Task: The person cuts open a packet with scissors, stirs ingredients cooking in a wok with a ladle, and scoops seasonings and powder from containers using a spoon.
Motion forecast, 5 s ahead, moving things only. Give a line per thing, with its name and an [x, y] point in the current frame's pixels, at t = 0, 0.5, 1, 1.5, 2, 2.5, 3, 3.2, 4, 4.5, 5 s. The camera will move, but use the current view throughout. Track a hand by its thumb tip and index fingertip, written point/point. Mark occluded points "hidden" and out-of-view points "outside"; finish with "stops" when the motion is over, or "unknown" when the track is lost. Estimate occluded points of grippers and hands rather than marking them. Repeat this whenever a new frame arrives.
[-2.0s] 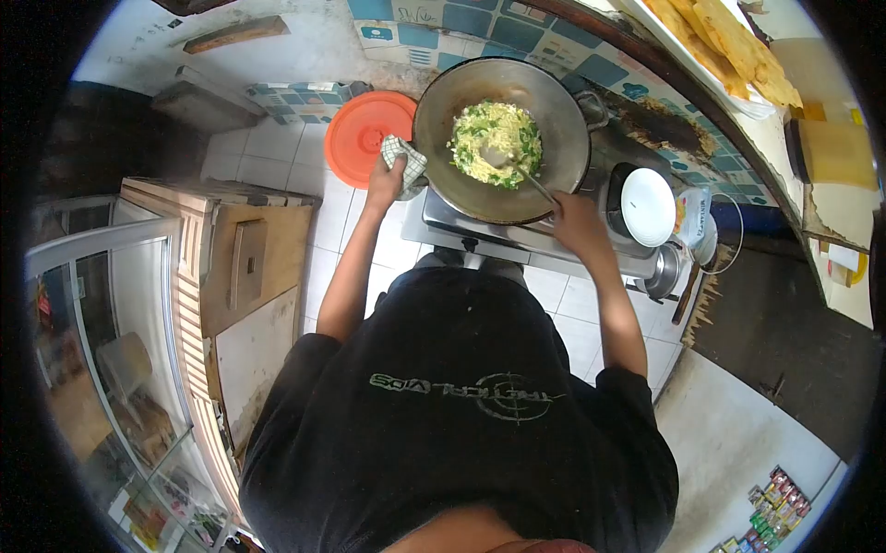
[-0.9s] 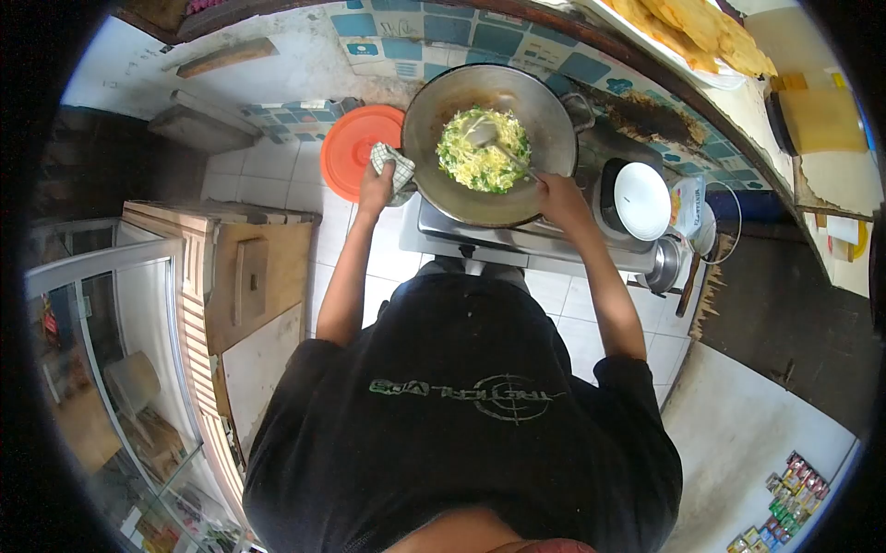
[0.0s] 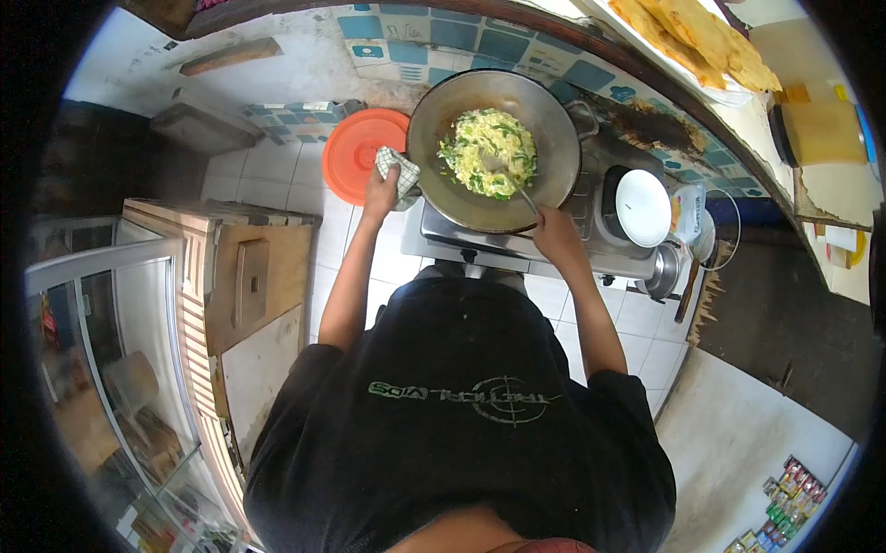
long metal ladle: [516, 187] [519, 179] [504, 182] [522, 186] [500, 196] [530, 189] [576, 161] [584, 161] [569, 155] [554, 150] [558, 157]
checkered cloth: [399, 173] [398, 174] [398, 175] [362, 202] [364, 218] [373, 225] [396, 265] [409, 281] [394, 249] [396, 245] [392, 240]
left hand: [395, 164]/[393, 158] [396, 165]/[395, 159] [394, 163]/[393, 159] [349, 185]/[347, 185] [350, 202]/[349, 203] [355, 211]/[366, 211] [376, 250]/[389, 246] [388, 271]/[400, 264] [376, 238]/[390, 235] [381, 235]/[395, 232] [375, 228]/[386, 228]
right hand: [536, 214]/[532, 200] [553, 227]/[544, 202] [531, 223]/[527, 205] [552, 240]/[547, 218] [526, 241]/[523, 222] [559, 230]/[554, 214] [600, 214]/[594, 186] [606, 218]/[599, 188] [589, 144]/[587, 128] [563, 119]/[572, 122] [590, 138]/[588, 140]

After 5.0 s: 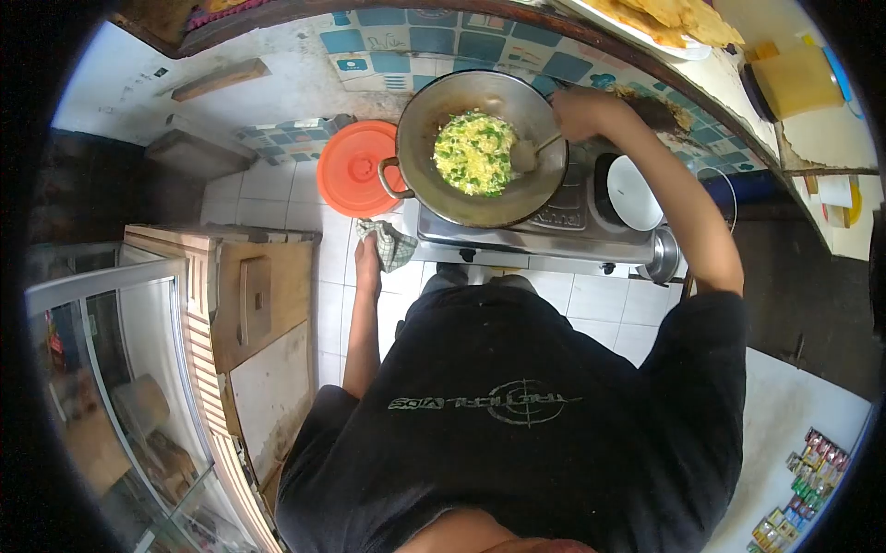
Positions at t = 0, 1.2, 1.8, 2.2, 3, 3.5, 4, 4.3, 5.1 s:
long metal ladle: [543, 145] [512, 99] [553, 180] [549, 203] [537, 197] stops
checkered cloth: [389, 243] [385, 241] [396, 248] [431, 300] [512, 306] [566, 212] stops
left hand: [371, 233]/[383, 232] [369, 232]/[379, 232] [381, 239]/[389, 236] [413, 293]/[419, 286] [498, 300]/[510, 294] [545, 247]/[544, 247] [547, 302]/[547, 298] [621, 312]/[621, 322] [608, 341]/[608, 340]
right hand: [570, 122]/[569, 125] [555, 104]/[543, 97] [598, 233]/[590, 209] [606, 255]/[595, 233] [681, 298]/[679, 289] [661, 343]/[661, 330] [755, 311]/[748, 310] [840, 269]/[841, 262] [826, 158]/[832, 149]

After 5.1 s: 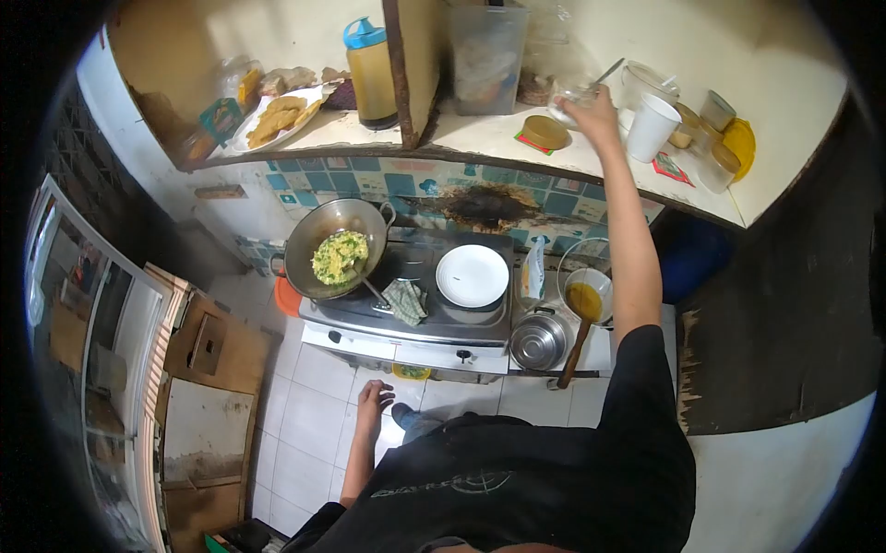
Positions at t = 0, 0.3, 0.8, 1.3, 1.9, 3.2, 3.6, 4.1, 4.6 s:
small glass seasoning jar: [573, 104] [571, 92] [437, 310] [351, 337] [262, 298] [274, 274] [272, 266] [252, 270] [244, 278]
metal spoon: [599, 79] [605, 65] [457, 272] [355, 327] [249, 289] [287, 254] [285, 245] [307, 214] [320, 230]
left hand: [377, 381]/[384, 385] [339, 356]/[344, 357] [456, 349]/[403, 276] [366, 362]/[329, 312] [259, 311]/[244, 272] [276, 287]/[263, 251] [273, 279]/[262, 242] [251, 282]/[245, 251] [248, 286]/[234, 260]
right hand: [556, 99]/[591, 88] [559, 94]/[593, 77] [433, 344]/[444, 286] [370, 320]/[363, 314] [254, 287]/[248, 277] [299, 241]/[300, 241] [296, 233]/[297, 234] [315, 203]/[318, 204] [321, 230]/[323, 226]

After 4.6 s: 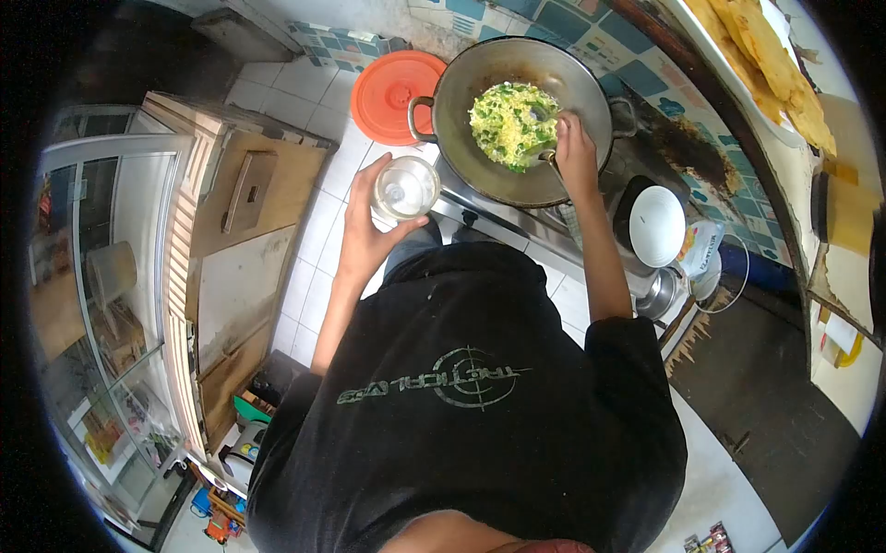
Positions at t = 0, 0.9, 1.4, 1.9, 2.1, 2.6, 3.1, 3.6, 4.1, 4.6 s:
small glass seasoning jar: [406, 189] [496, 169] [494, 170] [493, 169] [489, 169] [485, 168] [474, 165] [473, 168] [467, 167] [424, 171]
metal spoon: [552, 118] [540, 182] [549, 178] [550, 172] [551, 171] [555, 173] [565, 167] [560, 165] [569, 160] [546, 118]
left hand: [427, 222]/[390, 158] [482, 195]/[498, 129] [482, 196]/[499, 131] [478, 194]/[496, 131] [475, 193]/[492, 131] [482, 193]/[486, 129] [479, 200]/[474, 130] [478, 204]/[475, 134] [473, 201]/[465, 134] [438, 206]/[414, 140]
right hand: [561, 124]/[561, 114] [562, 193]/[561, 182] [581, 176]/[577, 168] [582, 167]/[577, 162] [581, 170]/[577, 164] [592, 171]/[586, 167] [614, 165]/[602, 161] [607, 165]/[599, 162] [623, 158]/[610, 154] [558, 117]/[558, 108]

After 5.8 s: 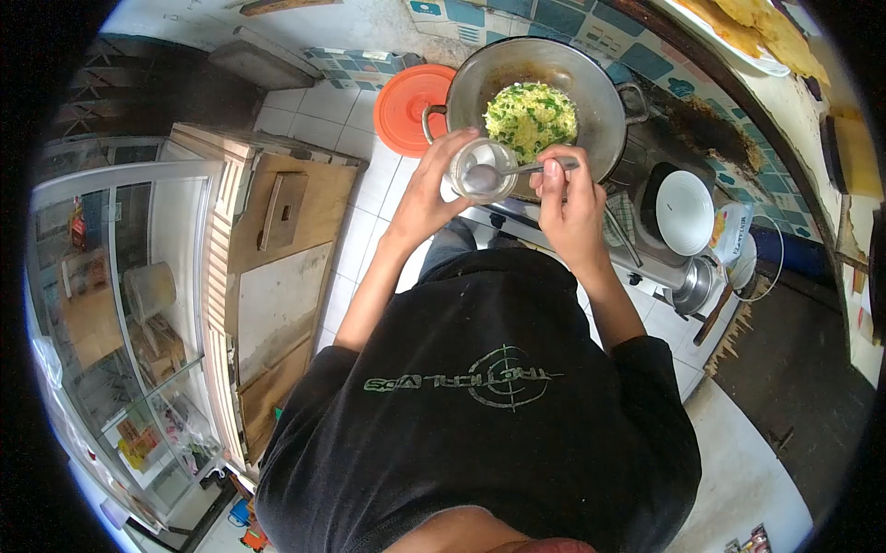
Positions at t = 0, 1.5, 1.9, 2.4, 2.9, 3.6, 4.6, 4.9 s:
small glass seasoning jar: [482, 170] [441, 169] [435, 163] [473, 159] [470, 166] [425, 173] [457, 163] [458, 169]
metal spoon: [521, 170] [620, 91] [612, 88] [510, 155] [512, 160] [599, 83] [486, 164] [482, 172]
left hand: [479, 195]/[477, 134] [457, 199]/[431, 139] [449, 192]/[420, 134] [477, 188]/[462, 123] [469, 193]/[463, 131] [442, 202]/[414, 146] [466, 193]/[443, 128] [465, 197]/[447, 133]
right hand: [547, 165]/[543, 157] [640, 92]/[641, 90] [640, 95]/[638, 92] [524, 162]/[530, 149] [539, 151]/[536, 146] [628, 79]/[627, 79] [498, 170]/[501, 156] [498, 174]/[498, 162]

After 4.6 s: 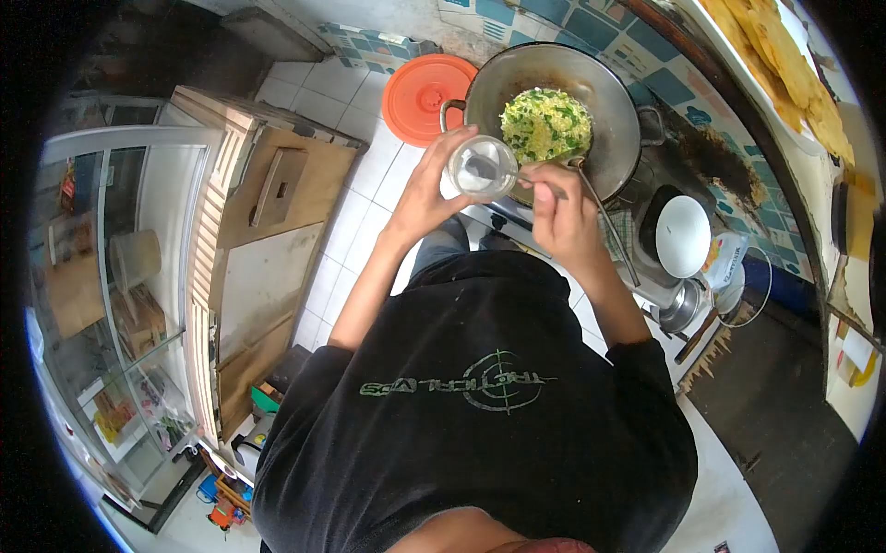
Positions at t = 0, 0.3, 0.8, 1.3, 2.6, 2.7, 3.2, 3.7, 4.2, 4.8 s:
small glass seasoning jar: [482, 167] [483, 174] [468, 168] [427, 177] [465, 185] [461, 183] [421, 189] [421, 184] [463, 183] [434, 187]
metal spoon: [519, 177] [512, 184] [557, 165] [568, 92] [520, 180] [529, 176] [583, 123] [572, 131] [490, 189] [559, 154]
left hand: [486, 199]/[474, 130] [484, 202]/[477, 136] [478, 202]/[464, 135] [446, 208]/[416, 148] [469, 211]/[457, 148] [463, 209]/[453, 150] [439, 217]/[409, 164] [440, 212]/[409, 157] [464, 206]/[455, 150] [450, 216]/[425, 159]
right hand: [531, 185]/[536, 172] [527, 188]/[531, 176] [611, 155]/[598, 151] [587, 88]/[591, 85] [553, 166]/[547, 164] [575, 158]/[564, 158] [605, 117]/[605, 114] [598, 132]/[597, 125] [503, 189]/[506, 179] [616, 143]/[606, 143]

